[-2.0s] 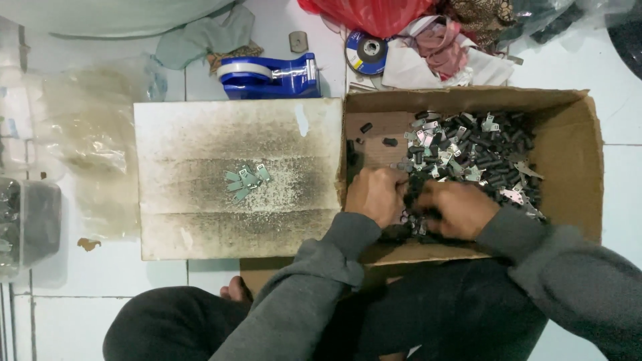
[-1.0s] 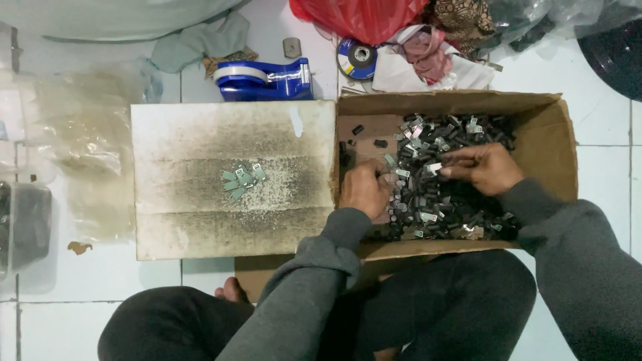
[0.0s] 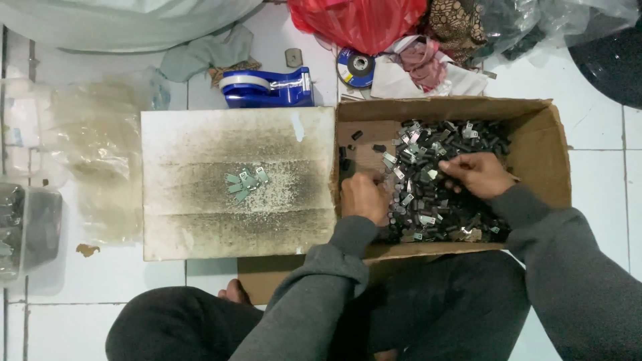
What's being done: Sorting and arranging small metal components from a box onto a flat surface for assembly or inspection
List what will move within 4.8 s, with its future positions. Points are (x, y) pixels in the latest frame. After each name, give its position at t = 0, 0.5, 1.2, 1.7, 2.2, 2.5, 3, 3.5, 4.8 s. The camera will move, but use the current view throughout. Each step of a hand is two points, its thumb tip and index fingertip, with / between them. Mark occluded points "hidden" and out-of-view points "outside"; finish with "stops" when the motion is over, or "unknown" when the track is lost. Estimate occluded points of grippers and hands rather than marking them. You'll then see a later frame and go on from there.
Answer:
handful of flat silver metal clips: hidden hidden hidden hidden (406, 181) (414, 175) (413, 185) (392, 182) (373, 173)
left hand: (381, 184)/(382, 180) (382, 181)/(380, 171) (381, 177)/(380, 182) (394, 183)/(390, 195) (412, 183)/(401, 180) (418, 176)/(413, 172) (405, 154)/(418, 167) (382, 148)/(392, 165) (383, 149)/(380, 171)
right hand: (445, 169)/(444, 171) (420, 155)/(420, 143) (446, 166)/(441, 160) (425, 186)/(426, 179) (451, 185)/(452, 181) (444, 185)/(444, 174) (428, 186)/(414, 170) (430, 181)/(422, 169) (364, 250)/(372, 244)

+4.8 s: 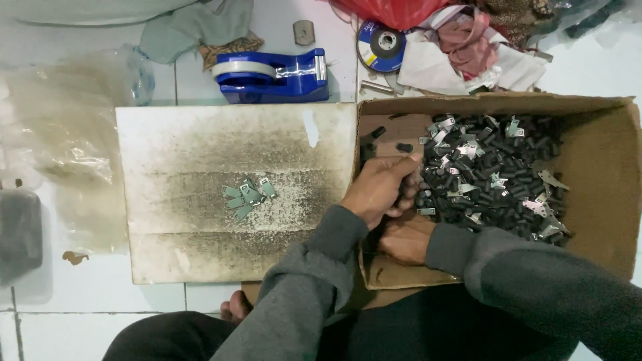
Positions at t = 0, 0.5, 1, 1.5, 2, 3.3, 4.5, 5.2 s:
handful of flat silver metal clips: (406, 187) (405, 186) (405, 184) (409, 186) (415, 184) (404, 174) (388, 187) (392, 198)
left hand: (419, 158)/(415, 184) (420, 154)/(415, 183) (418, 153)/(418, 183) (418, 157)/(422, 182) (436, 179)/(424, 179) (419, 161)/(413, 176) (384, 168)/(388, 179) (398, 177)/(398, 191)
right hand: (381, 255)/(391, 247) (383, 256)/(392, 249) (375, 250)/(376, 241) (418, 237)/(414, 233) (435, 196)/(432, 188) (399, 215)/(397, 214) (454, 163)/(474, 176) (435, 252)/(440, 246)

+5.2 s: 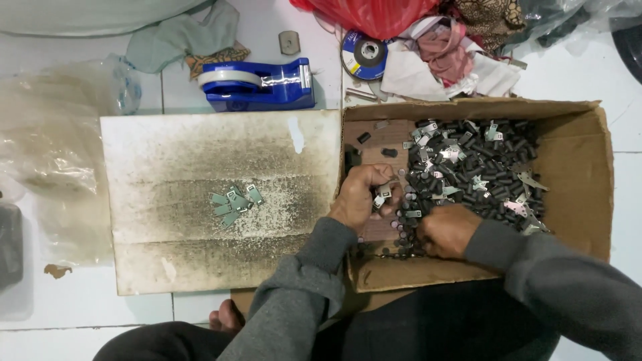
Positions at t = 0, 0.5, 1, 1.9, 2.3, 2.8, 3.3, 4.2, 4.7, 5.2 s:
handful of flat silver metal clips: (383, 196) (386, 196) (387, 196) (386, 194) (386, 194) (384, 192) (384, 189) (446, 191) (456, 198) (439, 210)
left hand: (388, 175)/(389, 189) (390, 175)/(394, 188) (390, 175)/(396, 186) (389, 173)/(392, 184) (388, 172)/(393, 183) (385, 172)/(390, 183) (386, 168)/(389, 177) (459, 187)/(462, 193) (502, 195)/(498, 207) (388, 174)/(426, 169)
right hand: (427, 250)/(432, 245) (424, 256)/(413, 251) (406, 260)/(413, 254) (401, 258)/(405, 252) (415, 253)/(416, 253) (448, 218)/(436, 218) (404, 242)/(407, 237) (467, 158)/(457, 187) (467, 165)/(435, 172) (527, 209)/(483, 158)

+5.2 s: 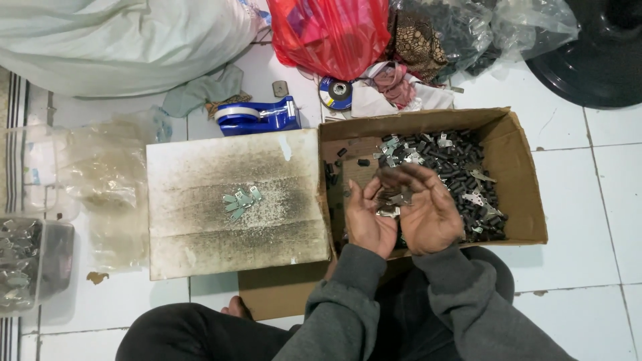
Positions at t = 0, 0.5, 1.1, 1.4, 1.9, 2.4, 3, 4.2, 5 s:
handful of flat silver metal clips: (391, 206) (376, 203) (257, 208) (249, 207) (242, 211) (235, 206) (245, 205) stops
left hand: (350, 182)/(381, 177) (344, 183)/(381, 171) (202, 195)/(243, 165) (172, 190)/(218, 161) (202, 193)/(211, 161) (218, 200)/(209, 175) (370, 224)/(369, 226) (361, 222)/(358, 229) (361, 228)/(363, 234)
right hand: (435, 188)/(407, 159) (415, 217)/(402, 166) (267, 196)/(257, 162) (279, 183)/(270, 154) (237, 221)/(236, 173) (232, 213)/(219, 196) (392, 210)/(391, 206) (372, 209)/(366, 203) (380, 213)/(378, 207)

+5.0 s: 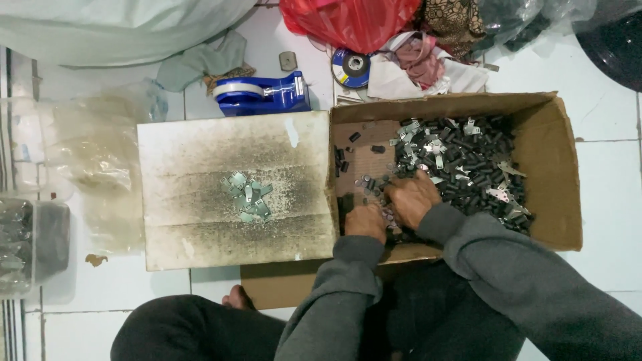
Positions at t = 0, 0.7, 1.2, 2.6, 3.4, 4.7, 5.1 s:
small bunch of silver metal clips: hidden (399, 186) (386, 173) (372, 184) (241, 183) hidden hidden
left hand: (373, 219)/(375, 226) (403, 189)/(383, 178) (378, 167)/(377, 167) (363, 173)/(365, 171) (236, 191)/(229, 180) (386, 143)/(376, 148) (381, 143)/(375, 151)
right hand: (394, 204)/(392, 197) (412, 179)/(412, 172) (392, 183)/(393, 175) (405, 187)/(403, 183) (268, 186)/(255, 177) (410, 154)/(402, 142) (409, 158)/(405, 144)

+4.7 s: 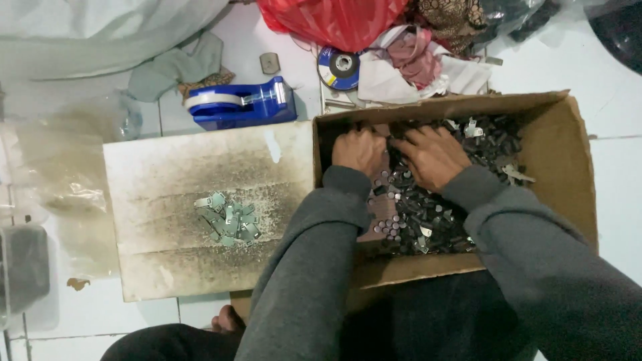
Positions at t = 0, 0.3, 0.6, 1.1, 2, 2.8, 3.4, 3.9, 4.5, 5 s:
small bunch of silver metal clips: hidden hidden hidden (435, 181) (424, 188) (401, 209) (242, 209) hidden hidden hidden
left hand: (380, 147)/(369, 152) (375, 146)/(368, 155) (376, 144)/(371, 153) (372, 149)/(374, 153) (418, 188)/(414, 187) (387, 204)/(380, 200) (235, 210)/(229, 195) (257, 222)/(259, 201) (375, 252)/(373, 252) (366, 240)/(366, 248)
right hand: (405, 158)/(396, 145) (405, 162)/(400, 147) (407, 166)/(403, 152) (434, 182)/(427, 172) (433, 187)/(427, 174) (410, 200)/(408, 192) (255, 206)/(251, 194) (301, 196)/(296, 178) (398, 254)/(398, 254) (404, 255)/(406, 250)

